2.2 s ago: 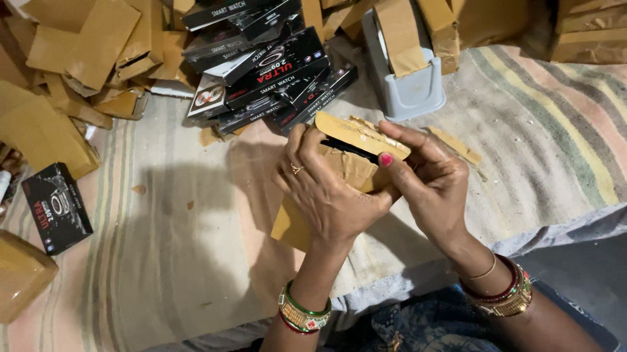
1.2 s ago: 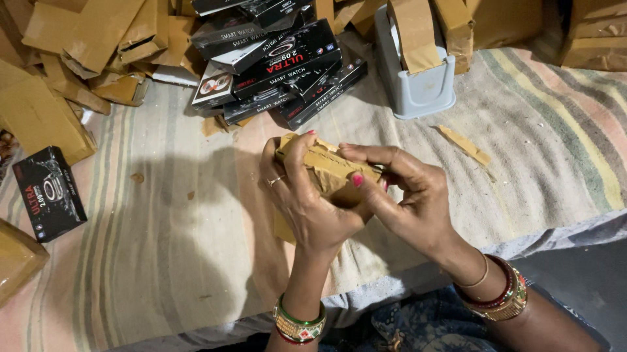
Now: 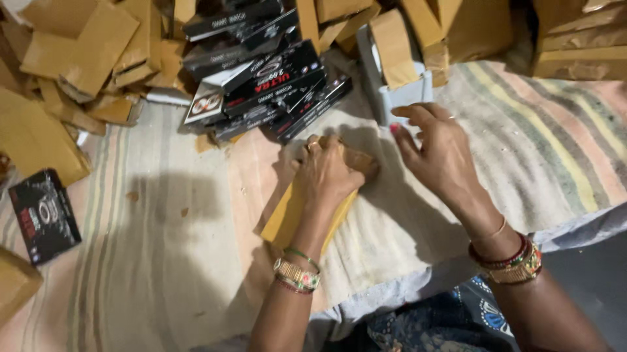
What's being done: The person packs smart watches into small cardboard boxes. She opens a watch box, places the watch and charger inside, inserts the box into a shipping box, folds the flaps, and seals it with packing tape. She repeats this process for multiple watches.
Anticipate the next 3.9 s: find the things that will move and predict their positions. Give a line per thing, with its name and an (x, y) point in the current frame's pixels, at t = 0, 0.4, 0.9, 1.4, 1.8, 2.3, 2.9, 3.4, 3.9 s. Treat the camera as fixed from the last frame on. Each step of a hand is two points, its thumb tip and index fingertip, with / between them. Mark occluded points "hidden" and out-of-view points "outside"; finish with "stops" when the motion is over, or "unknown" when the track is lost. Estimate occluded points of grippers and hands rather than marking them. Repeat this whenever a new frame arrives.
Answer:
brown cardboard shipping box: (315, 200) (340, 187) (340, 187) (340, 187) (319, 176) (278, 220) (254, 223) (221, 230) (213, 240)
piece of brown packing tape: hidden hidden (411, 87) (450, 98) (404, 94) (380, 108) (334, 177) (317, 182) (266, 188)
left hand: (357, 176)/(332, 133) (392, 124)/(399, 49) (381, 99)/(403, 55) (356, 137)/(338, 106) (339, 157)/(333, 102) (330, 210)/(297, 158) (309, 214)/(298, 178) (280, 181)/(257, 163) (284, 205)/(262, 178)
right hand: (393, 129)/(398, 107) (407, 71)/(424, 71) (412, 92)/(424, 102) (447, 110)/(459, 110) (402, 107)/(407, 107) (372, 157)/(374, 109) (341, 216)/(336, 164) (330, 179)/(330, 168) (295, 182)/(273, 167)

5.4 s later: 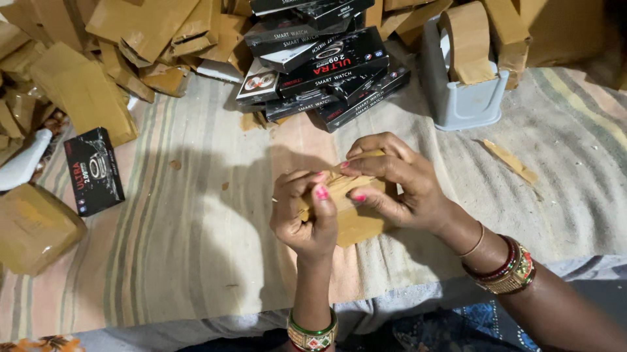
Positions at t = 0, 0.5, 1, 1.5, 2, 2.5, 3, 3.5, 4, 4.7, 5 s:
brown cardboard shipping box: (351, 203) (392, 175) (378, 195) (373, 196) (380, 184) (366, 157) (366, 159) (371, 153) hidden hidden hidden
left hand: (319, 183)/(318, 176) (275, 153)/(286, 134) (327, 171)/(320, 155) (339, 175)/(327, 163) (334, 194)/(309, 180) (270, 183)/(278, 170) (342, 156)/(327, 137) (311, 165)/(293, 153) (316, 159)/(305, 150) stops
right hand: (353, 198)/(350, 166) (344, 223)/(338, 170) (400, 173)/(395, 136) (401, 171)/(395, 136) (370, 182)/(385, 141) (466, 114)/(449, 111) (351, 178)/(344, 149) (402, 184)/(372, 125) unknown

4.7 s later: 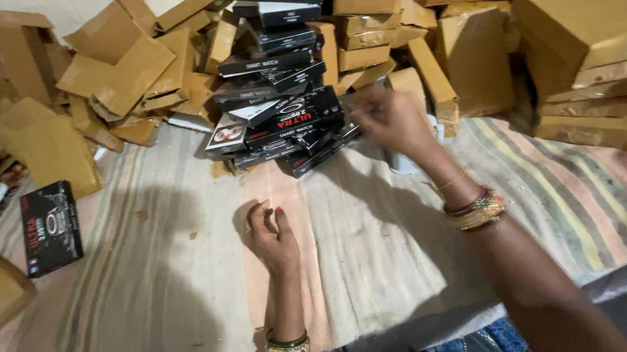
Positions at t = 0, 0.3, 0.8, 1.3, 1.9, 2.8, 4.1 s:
black Ultra smart watch box: (293, 117) (287, 120) (289, 122) (288, 121) (268, 127) (345, 223) (330, 226)
left hand: (279, 211)/(267, 202) (278, 210)/(269, 201) (301, 141)/(309, 148) (266, 166)/(274, 173) (253, 154)/(230, 149) (258, 193)/(250, 189) (285, 235)/(306, 213)
right hand: (359, 113)/(365, 94) (308, 141)/(326, 98) (320, 134)/(328, 101) (322, 124)/(329, 105) (316, 140)/(310, 123) (387, 278)/(383, 226) (355, 240)/(341, 210)

